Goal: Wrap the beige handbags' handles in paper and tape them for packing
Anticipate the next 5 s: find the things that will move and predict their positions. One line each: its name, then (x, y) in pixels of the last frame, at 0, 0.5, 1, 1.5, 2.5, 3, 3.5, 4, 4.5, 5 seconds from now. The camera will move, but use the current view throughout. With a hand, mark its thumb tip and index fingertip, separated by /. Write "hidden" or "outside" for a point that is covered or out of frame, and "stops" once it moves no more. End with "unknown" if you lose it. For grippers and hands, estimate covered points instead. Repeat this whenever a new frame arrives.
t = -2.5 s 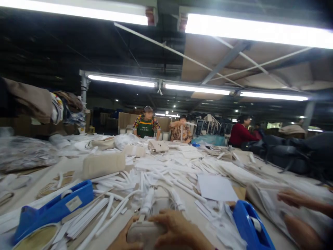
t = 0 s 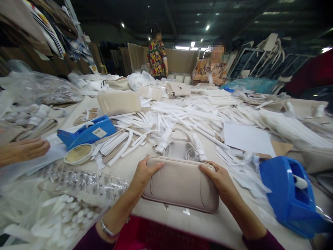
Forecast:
left hand: (164, 163)/(159, 161) (160, 161)/(155, 164) (176, 171)/(185, 161) (175, 171)/(185, 162) (165, 147)/(162, 141) (165, 143)/(164, 142) (164, 142)/(161, 134) (166, 157)/(171, 146) (177, 173)/(184, 165) (181, 163)/(183, 159)
right hand: (200, 165)/(201, 163) (199, 166)/(199, 167) (198, 167)/(199, 170) (194, 153)/(196, 154) (176, 157)/(171, 149) (176, 157)/(173, 145) (174, 156)/(167, 149) (175, 157)/(172, 146) (186, 166)/(185, 156) (186, 168)/(186, 159)

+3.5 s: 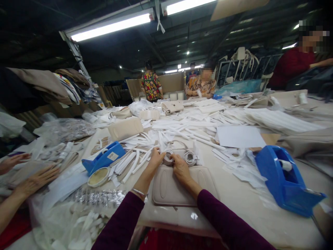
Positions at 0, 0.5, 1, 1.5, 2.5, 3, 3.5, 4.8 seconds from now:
beige handbag with white-wrapped handles: (182, 184) (182, 184) (183, 183) (183, 183) (182, 185) (181, 171) (182, 178) (184, 186)
left hand: (165, 153)/(162, 147) (169, 165)/(171, 156) (181, 178)/(185, 169) (183, 169)/(185, 166) (186, 179)/(188, 166) (186, 181)/(185, 168) (186, 183)/(186, 169) (188, 178)/(185, 168)
right hand: (176, 164)/(169, 159) (176, 164)/(172, 155) (185, 169)/(183, 161) (185, 170)/(183, 163) unknown

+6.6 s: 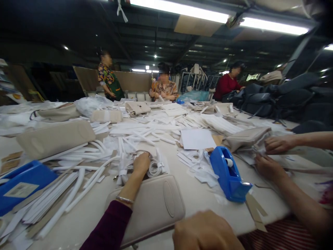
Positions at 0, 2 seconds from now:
beige handbag with white-wrapped handles: (146, 205) (147, 187)
right hand: (185, 222)/(186, 225) (172, 136)/(174, 135)

